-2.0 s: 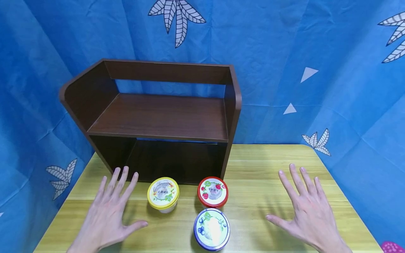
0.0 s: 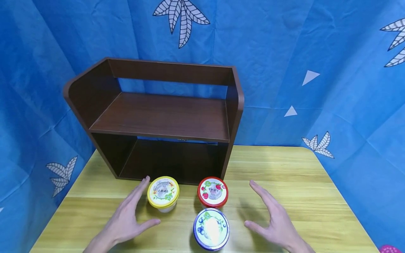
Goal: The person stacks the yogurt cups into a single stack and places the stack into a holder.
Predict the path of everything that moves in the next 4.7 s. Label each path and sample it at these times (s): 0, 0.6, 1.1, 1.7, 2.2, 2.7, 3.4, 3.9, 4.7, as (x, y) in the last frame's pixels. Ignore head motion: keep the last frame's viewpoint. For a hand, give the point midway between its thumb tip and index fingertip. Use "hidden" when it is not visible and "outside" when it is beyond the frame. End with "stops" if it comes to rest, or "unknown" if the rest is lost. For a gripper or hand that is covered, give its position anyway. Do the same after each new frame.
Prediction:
yogurt cup with blue lid: (211, 229) (211, 229) (211, 229) (211, 229) (210, 229) (209, 229) (207, 232) (205, 230) (198, 213)
right hand: (247, 201) (232, 217) (225, 225) (220, 227) (216, 225) (214, 224) (213, 227) (209, 223) (205, 210)

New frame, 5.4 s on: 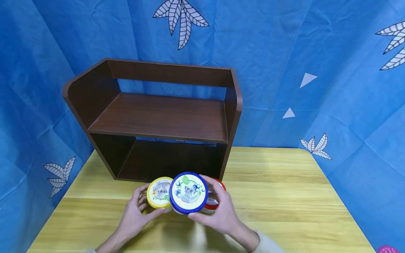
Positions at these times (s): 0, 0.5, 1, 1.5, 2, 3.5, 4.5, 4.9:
yogurt cup with yellow lid: (161, 195) (159, 197) (160, 200) (160, 201) (162, 202) stops
yogurt cup with blue lid: (189, 194) (181, 184) (172, 183) (167, 180) (163, 182) stops
right hand: (195, 192) (187, 182) (179, 180) (174, 178) (170, 179) (179, 181) (214, 188) (222, 189)

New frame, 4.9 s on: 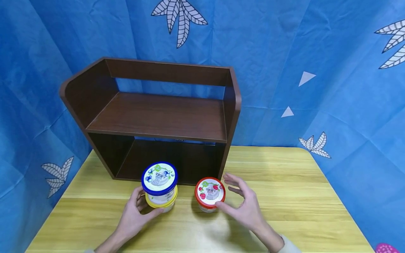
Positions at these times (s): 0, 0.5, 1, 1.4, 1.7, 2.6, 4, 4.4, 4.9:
yogurt cup with red lid: (210, 194) (210, 194) (210, 194) (211, 195) (211, 195) (210, 194) (210, 189) (205, 182) (196, 174)
right hand: (221, 188) (221, 189) (219, 193) (216, 194) (215, 193) (214, 193) (215, 187) (210, 181) (203, 173)

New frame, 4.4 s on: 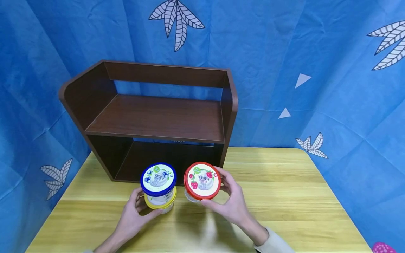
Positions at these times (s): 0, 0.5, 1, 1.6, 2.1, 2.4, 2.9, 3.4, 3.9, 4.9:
yogurt cup with red lid: (202, 182) (194, 174) (187, 168) (177, 164) (170, 163) (166, 163) (161, 163) (151, 165) stops
right hand: (208, 181) (201, 174) (195, 168) (185, 163) (178, 162) (175, 162) (170, 161) (168, 163) (172, 164) (202, 155)

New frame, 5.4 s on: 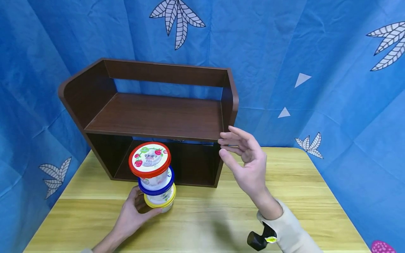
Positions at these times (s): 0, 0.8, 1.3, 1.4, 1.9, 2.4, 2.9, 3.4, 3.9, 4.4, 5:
yogurt cup with yellow lid: (161, 204) (160, 204) (161, 204) (161, 204) (161, 204) (161, 204) (161, 204) (160, 201) (157, 197) (154, 191) (152, 182)
yogurt cup with blue lid: (158, 193) (158, 193) (158, 193) (158, 193) (158, 193) (158, 193) (159, 192) (156, 190) (153, 185) (151, 176) (149, 166)
yogurt cup with red lid: (151, 164) (151, 164) (151, 164) (151, 164) (151, 164) (151, 164) (150, 164) (144, 161) (139, 156) (133, 145) (126, 130)
left hand: (157, 195) (157, 195) (157, 195) (157, 195) (158, 195) (158, 195) (158, 196) (156, 193) (153, 190) (149, 182) (146, 173)
right hand: (226, 139) (241, 115) (237, 107) stops

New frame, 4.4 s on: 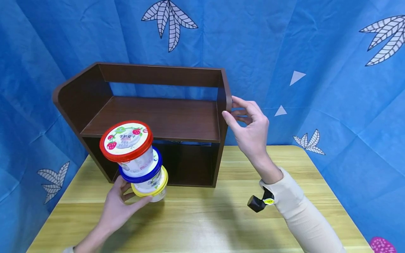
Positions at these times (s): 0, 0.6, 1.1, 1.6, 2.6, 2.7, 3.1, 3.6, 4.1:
yogurt cup with yellow lid: (152, 193) (149, 184) (145, 170) (141, 161) (140, 138) (142, 136) (149, 129) (153, 122) (156, 120)
yogurt cup with blue lid: (144, 178) (139, 167) (134, 151) (129, 138) (128, 110) (129, 107) (137, 100) (143, 92) (148, 90)
yogurt cup with red lid: (129, 148) (122, 133) (114, 113) (107, 93) (105, 59) (107, 57) (116, 50) (126, 47) (135, 46)
left hand: (147, 184) (143, 175) (138, 161) (132, 151) (131, 127) (132, 125) (140, 118) (145, 111) (148, 110)

